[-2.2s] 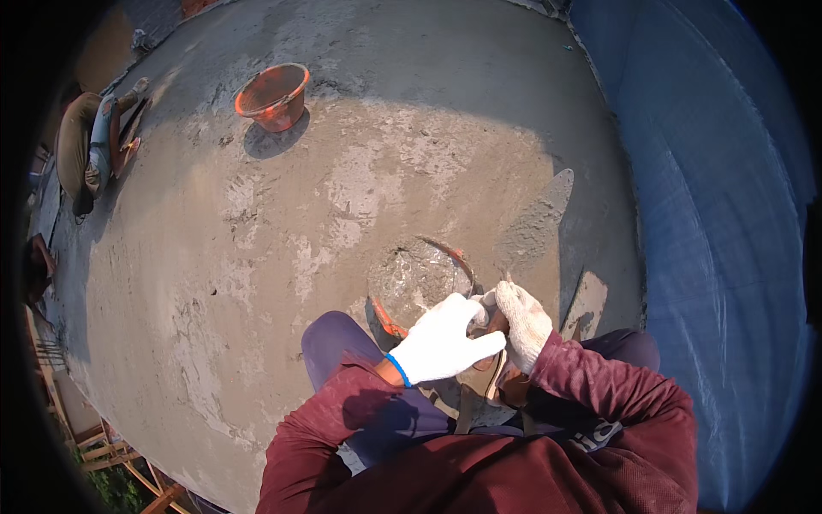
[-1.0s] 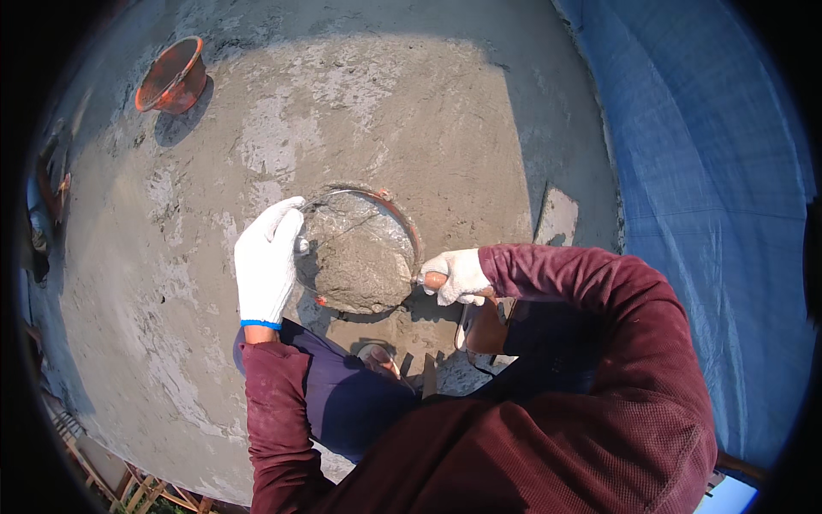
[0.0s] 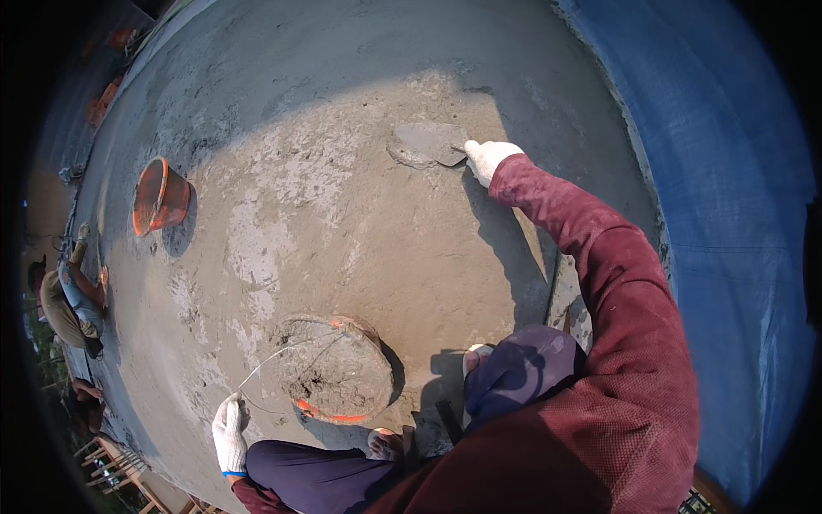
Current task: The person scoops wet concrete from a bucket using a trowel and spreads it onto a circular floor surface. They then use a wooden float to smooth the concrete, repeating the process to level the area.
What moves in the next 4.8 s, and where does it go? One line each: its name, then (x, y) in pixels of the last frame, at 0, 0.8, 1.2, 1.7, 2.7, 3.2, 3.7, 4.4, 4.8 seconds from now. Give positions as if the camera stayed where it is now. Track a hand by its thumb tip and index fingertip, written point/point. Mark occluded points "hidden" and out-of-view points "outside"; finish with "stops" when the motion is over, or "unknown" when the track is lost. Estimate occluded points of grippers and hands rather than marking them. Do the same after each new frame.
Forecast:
pointed steel trowel with wooden handle: (439, 144) (452, 99) (403, 119) (536, 120) (512, 136) (478, 133) (377, 224) (400, 236) (419, 355)
left hand: (231, 404)/(236, 398) (233, 410)/(241, 407) (237, 411)/(249, 408) (239, 411)/(247, 406) (217, 416)/(228, 405) (214, 397)/(223, 378) (220, 378)/(231, 357) (265, 404)/(282, 401) (250, 381)/(281, 395)
right hand: (476, 161)/(477, 156) (479, 114)/(479, 111) (415, 133)/(417, 134) (539, 127)/(541, 135) (514, 133)/(509, 142) (485, 154)/(491, 162) (406, 236)/(410, 223) (430, 247)/(437, 235) (497, 377)/(479, 342)

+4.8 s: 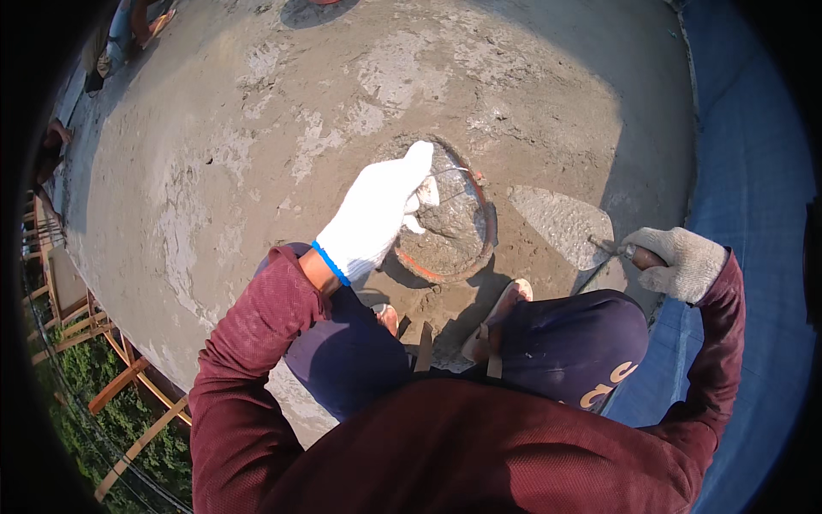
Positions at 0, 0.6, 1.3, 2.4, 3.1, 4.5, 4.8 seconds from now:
pointed steel trowel with wooden handle: (584, 236) (375, 207) stops
orange bucket of wet concrete with wire handle: (433, 209) (324, 196) (317, 203) stops
long wooden float: (601, 296) (601, 296) (636, 235) (603, 136) (536, 93) (588, 329) (642, 202)
left hand: (418, 150)/(429, 189) (219, 153)/(237, 173) (204, 173)/(210, 201) (237, 206)/(241, 239) (270, 186)/(272, 211) (207, 158)/(216, 183) (246, 53)/(242, 80)
right hand: (636, 278)/(627, 253) (494, 155)/(487, 129) (642, 228)/(655, 221) (606, 121)/(617, 107) (529, 87)/(533, 63) (559, 355)/(585, 346) (641, 203)/(659, 192)

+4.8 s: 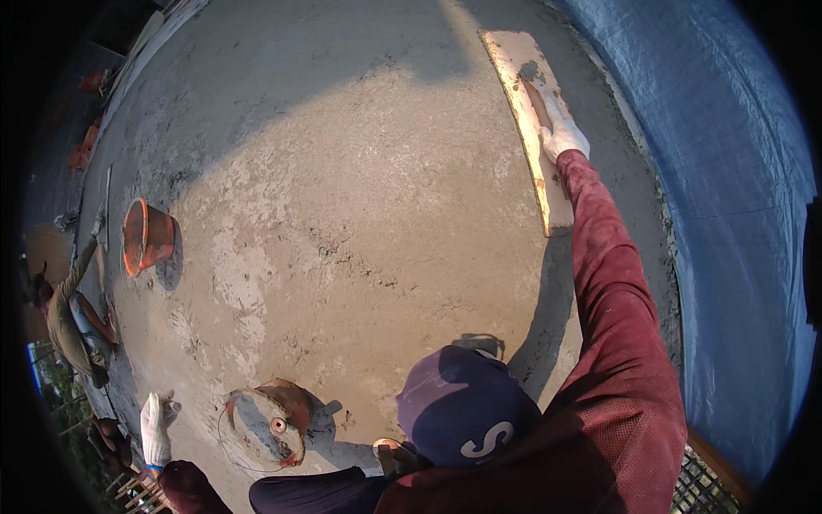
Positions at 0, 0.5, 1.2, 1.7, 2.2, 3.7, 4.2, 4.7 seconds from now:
long wooden float: (539, 128) (427, 148) (380, 94) (411, 90) (402, 89) (469, 84) (380, 172) (300, 199)
left hand: (152, 395)/(168, 397) outside (245, 512)/(256, 504) (253, 513)/(266, 504) outside/(277, 507) outside/(279, 512) (191, 490)/(193, 471) (177, 449)/(178, 438)
right hand: (542, 128)/(548, 95) (462, 168)/(432, 132) (391, 90)/(372, 63) (423, 94)/(401, 64) (413, 88)/(393, 61) (471, 90)/(471, 54) (409, 196)/(375, 164) (308, 206)/(278, 185)

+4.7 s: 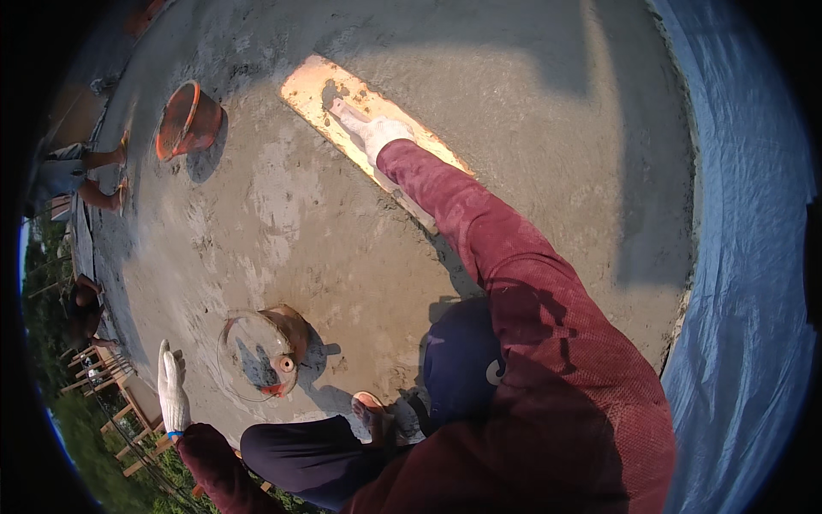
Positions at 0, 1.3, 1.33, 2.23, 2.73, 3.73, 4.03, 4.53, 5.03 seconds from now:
long wooden float: (372, 139) (379, 228) (391, 243) (606, 161) (601, 184) (482, 168) (369, 206) (618, 236) (580, 310)
left hand: (164, 357)/(165, 342) (169, 283)/(172, 249) (172, 293)/(175, 262) (230, 260)/(219, 230) (209, 303)/(197, 295) (169, 350)/(179, 338) (195, 259)/(208, 266) (185, 246)/(204, 225) (133, 271)/(148, 251)
right hand: (379, 149)/(354, 116) (365, 231)/(349, 205) (387, 251)/(368, 228) (609, 182)/(625, 150) (600, 215)/(616, 186) (516, 207)/(499, 168) (411, 213)/(380, 193) (633, 315)/(658, 278) (570, 343)/(593, 327)

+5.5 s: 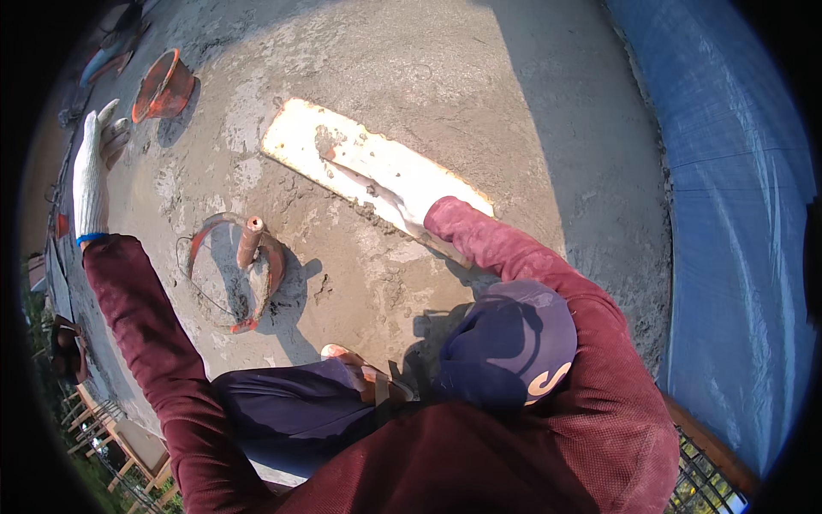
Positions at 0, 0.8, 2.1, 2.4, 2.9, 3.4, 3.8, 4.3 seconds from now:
long wooden float: (375, 175) (526, 244) (605, 352) (587, 364) (595, 372) (572, 354) (585, 351) (615, 339)
left hand: (94, 124)/(115, 114) (171, 94)/(181, 87) outside (342, 27)/(347, 27) outside (371, 29)/(374, 27) (326, 29)/(332, 22) (363, 86)/(362, 73)
right hand: (389, 191)/(371, 161) (534, 294)/(537, 264) (572, 365)/(591, 368) (567, 374)/(592, 379) (569, 374)/(581, 383) (548, 369)/(564, 365) (565, 360)/(567, 361) (607, 341)/(631, 340)

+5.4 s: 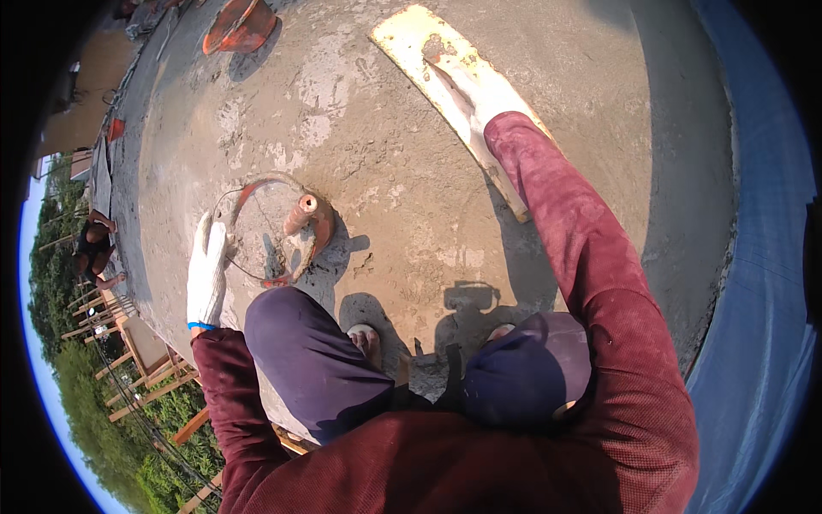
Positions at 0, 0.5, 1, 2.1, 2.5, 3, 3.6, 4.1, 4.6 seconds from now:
long wooden float: (465, 103) (474, 144) outside (473, 489) (485, 363) (420, 258) (384, 251) (370, 256) (397, 261)
left hand: (212, 234)/(212, 221) (226, 224)/(250, 233) (197, 181)/(197, 199) (170, 500)/(168, 491) (223, 491)/(224, 477) (269, 439)/(283, 437) (266, 398)/(268, 393) (263, 388)/(267, 385) (266, 384)/(272, 376)
right hand: (479, 111)/(459, 76) (514, 178)/(488, 140) outside (447, 501)/(503, 500) (451, 382)/(498, 382) (407, 288)/(433, 266) (370, 300)/(380, 290) (353, 288)/(364, 266) (374, 298)/(388, 283)

